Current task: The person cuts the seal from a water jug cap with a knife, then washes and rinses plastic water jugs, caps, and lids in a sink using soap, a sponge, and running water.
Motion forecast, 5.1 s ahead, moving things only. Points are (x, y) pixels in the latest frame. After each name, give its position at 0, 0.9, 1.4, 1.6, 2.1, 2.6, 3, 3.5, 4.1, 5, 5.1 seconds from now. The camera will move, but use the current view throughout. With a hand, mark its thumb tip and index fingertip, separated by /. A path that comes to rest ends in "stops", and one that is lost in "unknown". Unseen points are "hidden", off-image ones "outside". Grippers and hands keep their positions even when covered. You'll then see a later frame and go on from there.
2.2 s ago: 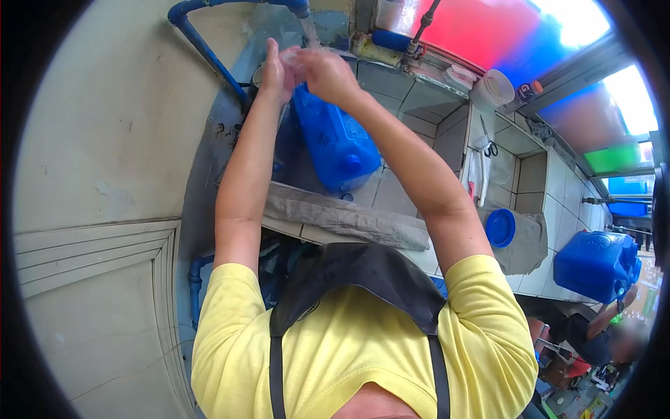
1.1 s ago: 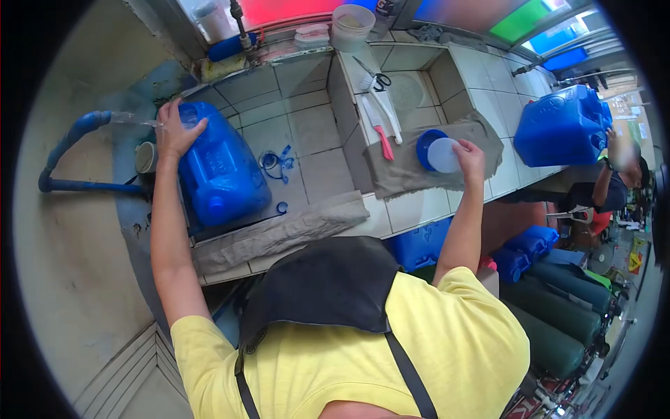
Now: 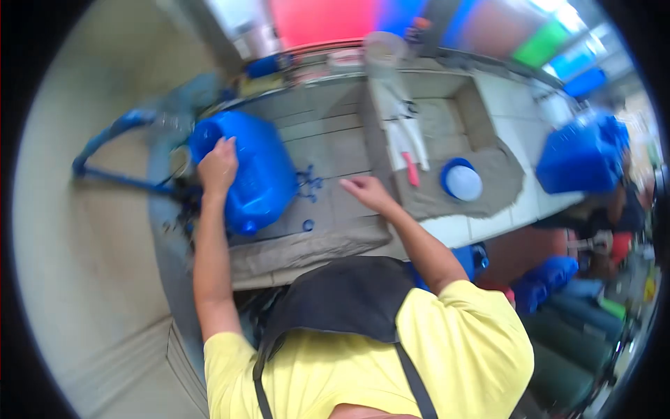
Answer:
large blue water jug: (249, 170) (288, 170) (293, 157) (264, 136) (251, 103) (263, 173) (254, 183) stops
long-handled white brush: (409, 134) (409, 134) (409, 134) (409, 134) (409, 134) (409, 134) (411, 125) (249, 131) (196, 145) (221, 129) (214, 142)
left hand: (231, 139)/(228, 143) (225, 168)/(224, 174) (223, 169)/(239, 163) (240, 167)/(256, 160) (208, 131)/(224, 122) (221, 113)/(225, 120) (245, 144)/(226, 133) (249, 165)/(209, 176) unknown
right hand: (342, 183)/(345, 189) (373, 121)/(352, 132) (351, 49)/(347, 74) (283, 7)/(289, 35) outside (358, 164)/(365, 158) (416, 130)/(420, 126) (267, 138)/(262, 135) (204, 144)/(204, 138) (222, 130)/(223, 127) (216, 148)/(215, 145)

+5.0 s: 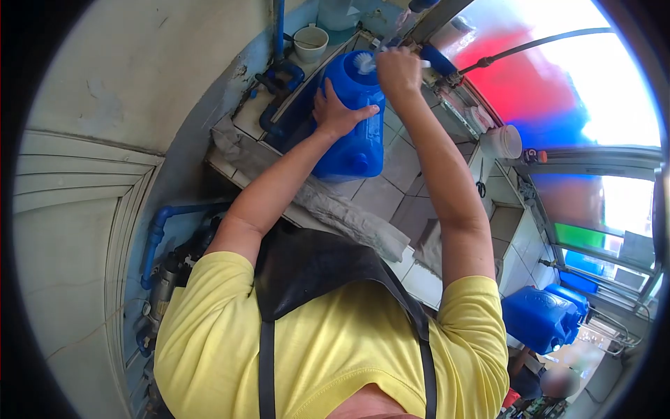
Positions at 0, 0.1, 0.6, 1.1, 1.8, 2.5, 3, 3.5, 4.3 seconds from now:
large blue water jug: (349, 120) (349, 119) (351, 122) (350, 106) (436, 145) (435, 138) (406, 138) (415, 112) (384, 124)
long-handled white brush: (385, 64) (370, 64) (373, 50) (470, 180) (468, 205) stops
left hand: (375, 111)/(323, 80) (375, 110)/(322, 79) (375, 111)/(324, 78) (367, 85)/(358, 49) (447, 121)/(436, 117) (415, 107)/(408, 100) (329, 66)/(338, 73) (349, 113)/(365, 121) (376, 41)/(370, 52)
right hand: (386, 65)/(386, 64) (366, 70)/(366, 66) (388, 48)/(390, 41) (469, 187)/(471, 186) (437, 173)/(412, 172) (483, 180)/(461, 160) (496, 138)/(482, 130) (554, 78)/(507, 73) (440, 177)/(416, 191)

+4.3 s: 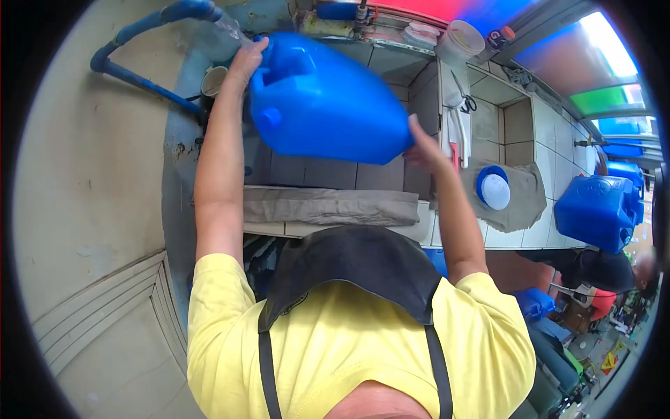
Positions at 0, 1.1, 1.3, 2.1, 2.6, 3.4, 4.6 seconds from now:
large blue water jug: (327, 103) (350, 119) (355, 114) (309, 130) (313, 133) (316, 112) (317, 99)
left hand: (265, 40)/(270, 51) (269, 70)/(269, 72) (285, 67)/(283, 66) (290, 57)/(272, 66) (289, 71)/(279, 79) (277, 56)/(280, 76) (311, 52)/(292, 48)
right hand: (412, 116)/(404, 141) (423, 119)/(420, 124) (432, 129)/(426, 134) (374, 122)/(363, 136) (370, 133)/(376, 122) (361, 94)/(368, 98) (318, 155)/(341, 138)

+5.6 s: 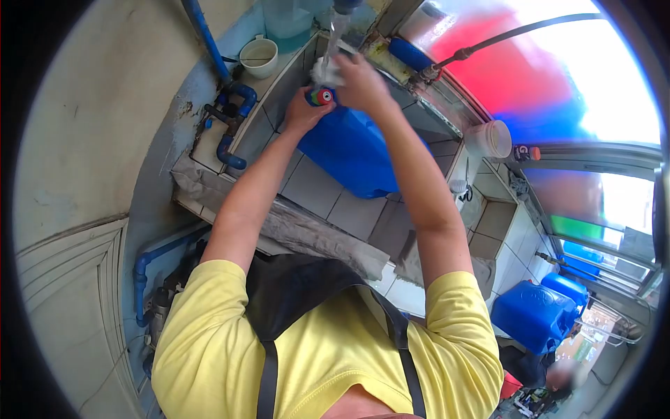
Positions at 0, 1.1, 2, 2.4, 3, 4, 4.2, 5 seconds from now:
large blue water jug: (356, 147) (349, 139) (357, 130) (368, 125) (372, 135) (324, 154) (315, 146) (337, 146)
small white scrub brush: (328, 71) (337, 72) (348, 71) (449, 97) (457, 109) stops
left hand: (333, 106)/(310, 89) (328, 100)/(313, 73) (323, 108)/(312, 79) (331, 88)/(324, 76) (344, 93)/(336, 80) (295, 149)/(302, 129) (304, 161)/(309, 146) (311, 94)/(302, 82)
right hand: (341, 89)/(335, 58) (339, 92)/(342, 64) (339, 89)/(362, 73) (448, 104)/(460, 98) (372, 209)/(373, 207) (317, 105)/(337, 120) (277, 91)/(302, 112) (402, 133)/(404, 156)

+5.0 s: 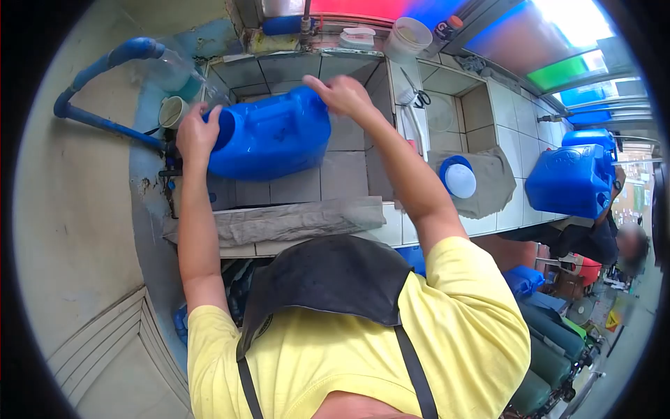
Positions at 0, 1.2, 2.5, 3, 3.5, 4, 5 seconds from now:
large blue water jug: (267, 134) (254, 134) (241, 141) (234, 134) (265, 96) (273, 125) (313, 76)
long-handled white brush: (412, 120) (257, 72) (411, 102) (416, 117) stops
left hand: (221, 112)/(211, 108) (244, 118)/(197, 117) (254, 85)/(239, 85) (236, 88)/(224, 97) (216, 103)/(209, 100) (221, 125)/(221, 126) (256, 121)/(274, 116)
right hand: (307, 87)/(329, 104) (267, 81)/(263, 76) (412, 113)/(413, 109) (357, 136)/(366, 125) (400, 60)/(373, 57) (385, 82)/(362, 89) outside

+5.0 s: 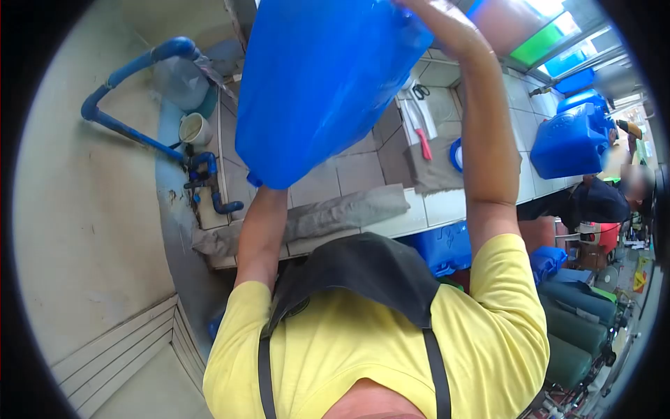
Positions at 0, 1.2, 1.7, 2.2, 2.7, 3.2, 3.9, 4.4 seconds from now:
large blue water jug: (319, 84) (438, 83) (508, 121) (534, 138) stops
round translucent white inner lid: (470, 160) (470, 160) (466, 156) (515, 135) hidden hidden hidden hidden
round blue jug cap: (456, 155) (456, 155) (459, 150) (503, 134) hidden hidden hidden hidden
left hand: (275, 128)/(291, 122) (391, 40)/(401, 38) (568, 90)/(550, 82) (593, 113)/(589, 101) (426, 88)/(418, 73) (459, 145)/(465, 130) (481, 208)/(489, 187) (482, 207)/(489, 188)
right hand: outside/(380, 1) (539, 175)/(524, 142) (461, 158)/(477, 162) (508, 148)/(517, 141) (559, 97)/(575, 100) (526, 155)/(539, 158) (425, 312)/(425, 321) (453, 312)/(466, 318)

